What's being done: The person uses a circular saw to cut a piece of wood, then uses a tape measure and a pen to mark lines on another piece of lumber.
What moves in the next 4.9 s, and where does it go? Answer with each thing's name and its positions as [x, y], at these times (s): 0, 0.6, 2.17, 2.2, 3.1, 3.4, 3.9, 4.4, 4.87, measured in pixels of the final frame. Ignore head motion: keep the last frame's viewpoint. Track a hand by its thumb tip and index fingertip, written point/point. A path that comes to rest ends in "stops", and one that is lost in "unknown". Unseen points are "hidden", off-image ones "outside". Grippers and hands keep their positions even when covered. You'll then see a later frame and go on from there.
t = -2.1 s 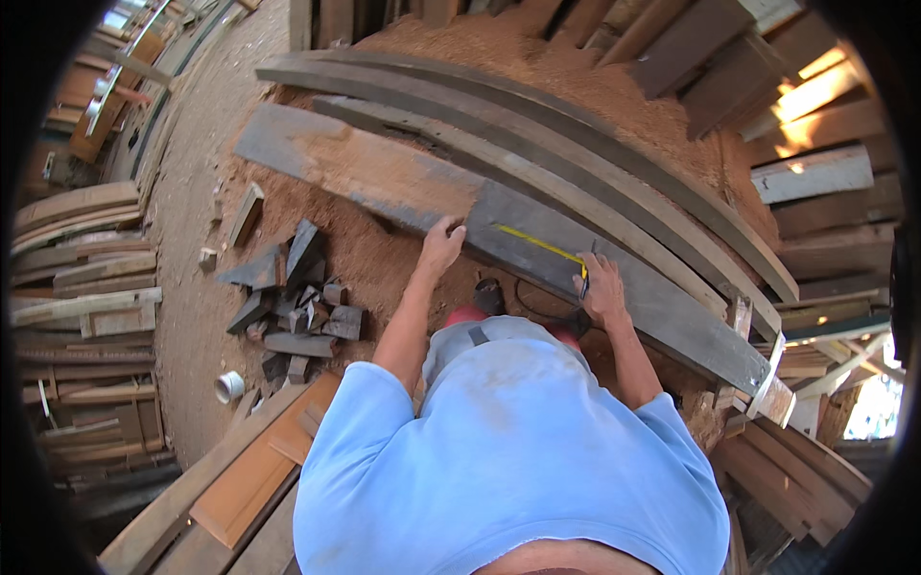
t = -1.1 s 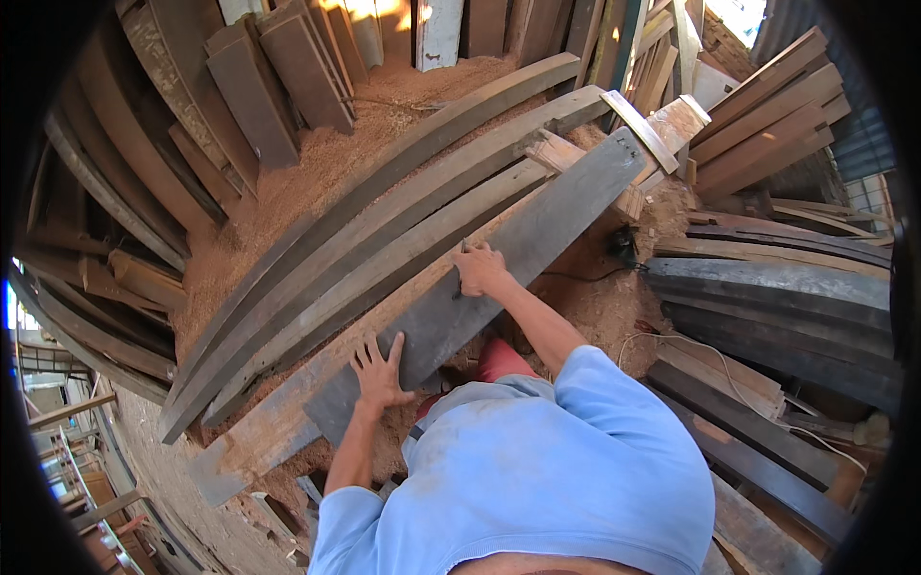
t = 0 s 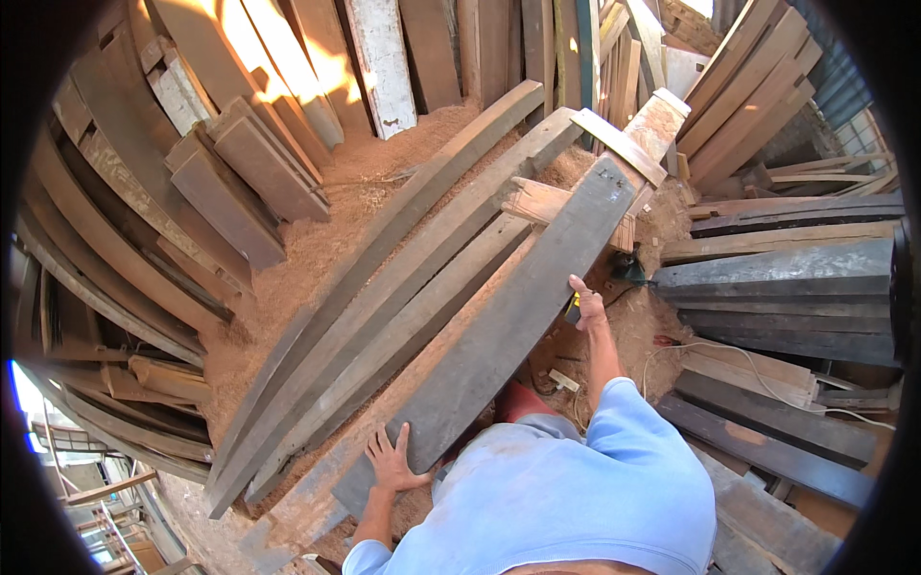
dark gray wooden plank: [497, 335] [432, 360] [362, 457] stops
yellow tape measure: [576, 303] [537, 286] [369, 443] [370, 434] [381, 424] [390, 419] stops
black pen: hidden hidden [385, 445] [387, 438] [373, 421] [343, 464] [342, 476] [362, 459] [360, 456]
left hand: [427, 477]/[405, 425] [389, 460]/[361, 412] [332, 479]/[332, 475] [322, 483]/[322, 479] stops
right hand: [570, 277]/[568, 285] [529, 261]/[533, 268] [381, 455]/[356, 435] [383, 447]/[359, 428] [370, 430]/[350, 412] [329, 472]/[323, 453] [329, 488]/[330, 480] [344, 468]/[346, 462] [343, 465]/[345, 459]

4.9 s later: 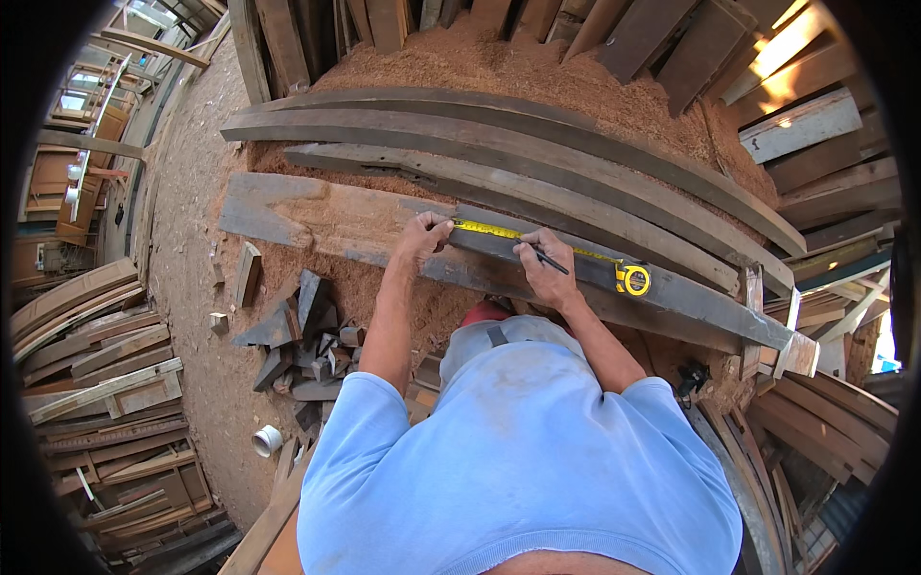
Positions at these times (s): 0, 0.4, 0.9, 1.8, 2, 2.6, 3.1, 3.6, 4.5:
yellow tape measure: [633, 279] [633, 279] [633, 279] [633, 279] [633, 279] [633, 279] [633, 279] [621, 268] [615, 272]
black pen: [550, 260] [543, 262] [544, 261] [538, 259] [539, 259] [540, 256] [541, 254] [613, 274] [611, 287]
right hand: [524, 247]/[525, 244] [518, 248]/[520, 246] [518, 248]/[520, 245] [511, 247]/[513, 245] [512, 247]/[514, 246] [514, 247]/[515, 246] [514, 246]/[514, 244] [598, 262]/[613, 237] [608, 280]/[607, 258]

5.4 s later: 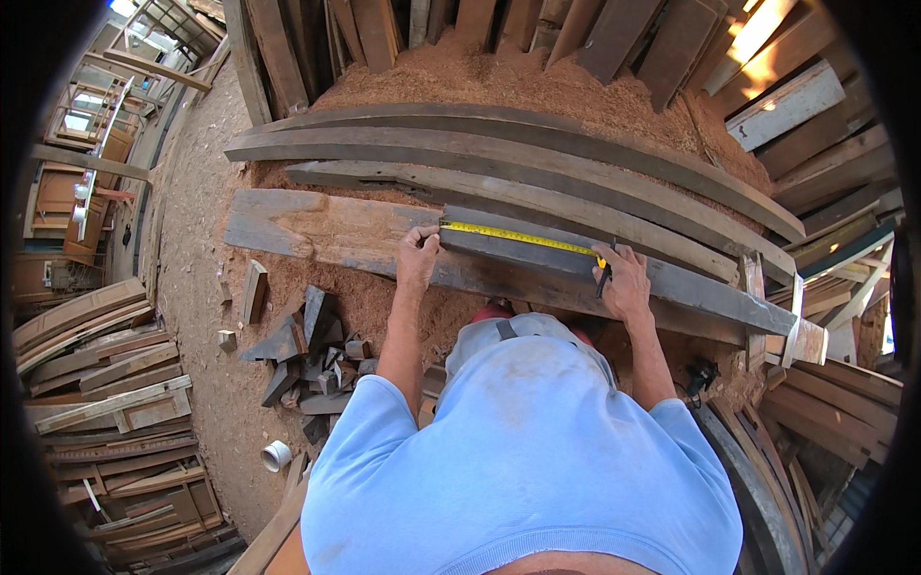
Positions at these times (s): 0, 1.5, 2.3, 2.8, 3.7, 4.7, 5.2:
yellow tape measure: [606, 262] [605, 263] [606, 262] [605, 262] [645, 283] [648, 278] [642, 272]
black pen: [603, 279] [602, 280] [603, 278] [601, 279] [646, 291] [645, 284] [644, 280]
left hand: [436, 235]/[437, 230] [436, 235]/[438, 229] [454, 232]/[435, 229] [453, 233]/[433, 229] [538, 289]/[543, 256] [564, 285]/[569, 251] [558, 273]/[563, 251]
right hand: [599, 273]/[597, 247] [599, 272]/[598, 248] [599, 272]/[598, 248] [598, 273]/[598, 248] [639, 285]/[635, 268] stops

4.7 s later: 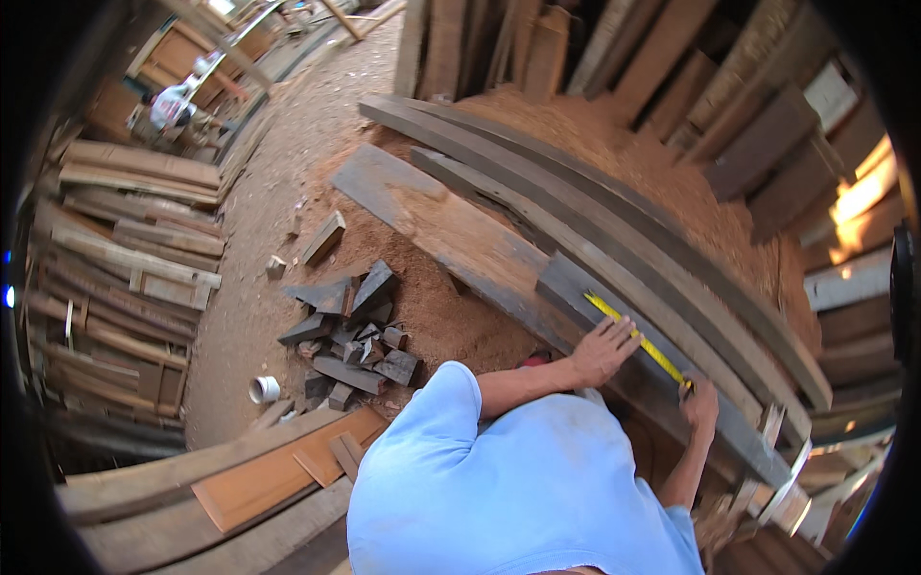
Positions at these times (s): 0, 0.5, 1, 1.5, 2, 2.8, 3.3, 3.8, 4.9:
yellow tape measure: [689, 387] [688, 379] [685, 382] [722, 415] [734, 426] [749, 440] [767, 468] [768, 468] [770, 480]
black pen: [685, 390] [685, 387] [702, 403] [717, 417] [730, 431] [745, 445] hidden hidden [778, 475]
left hand: [619, 363]/[637, 336] [619, 351]/[632, 333] [608, 343]/[623, 328] [601, 340]/[615, 322] [603, 343]/[618, 326] [596, 342]/[611, 325] [572, 332]/[585, 310] [708, 400]/[732, 380] [730, 450]/[749, 446]
right hand: [685, 388]/[686, 376] [682, 383]/[685, 370] [675, 382]/[678, 367] [711, 414]/[713, 400] [729, 422]/[730, 420] [746, 436]/[749, 433] [764, 464]/[768, 463] [764, 465]/[766, 457] [773, 474]/[775, 472]

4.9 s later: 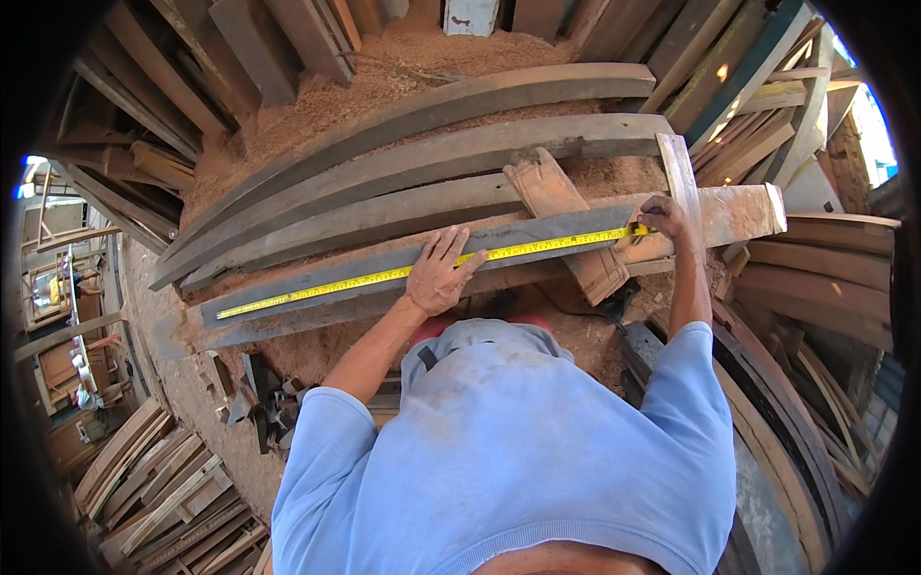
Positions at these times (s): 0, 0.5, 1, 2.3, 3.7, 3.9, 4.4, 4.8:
black pen: [652, 211] [574, 274] [549, 274] [601, 262] [579, 269] stops
right hand: [639, 217]/[644, 210] [544, 258]/[547, 248] [525, 267]/[528, 262] [571, 245]/[573, 243] [554, 261]/[555, 256] stops

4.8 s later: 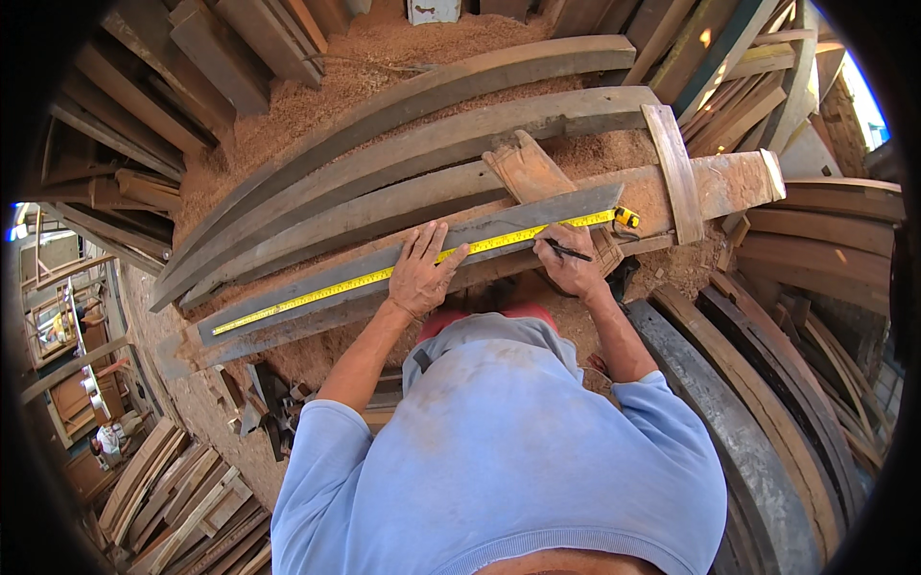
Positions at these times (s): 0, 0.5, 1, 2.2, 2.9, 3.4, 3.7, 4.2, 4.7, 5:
dark gray wooden plank: [440, 250] [440, 250] [440, 250] [466, 242] [439, 254] stops
yellow tape measure: [627, 217] [622, 216] [624, 214] [612, 197] [641, 197] [633, 194] [624, 213] [622, 231] stops
black pen: [568, 252] [621, 240] [622, 230] hidden [645, 201] [638, 187] [626, 203] [596, 239] [583, 250] [580, 251]
left hand: [452, 270]/[468, 246] [453, 268]/[468, 243] [451, 264]/[445, 250] [460, 242]/[455, 237] [518, 237]/[518, 233] [517, 235]/[518, 231] [514, 237]/[516, 231] [515, 236]/[516, 230] [517, 230]/[518, 224] [517, 228]/[518, 224]
right hand: [542, 246]/[543, 244] [617, 222]/[624, 198] [620, 223]/[625, 200] [620, 201]/[611, 184] [638, 197]/[647, 188] [629, 197]/[630, 191] [626, 179]/[632, 171] [569, 236]/[569, 226] [561, 245]/[562, 236] [557, 244]/[560, 236]

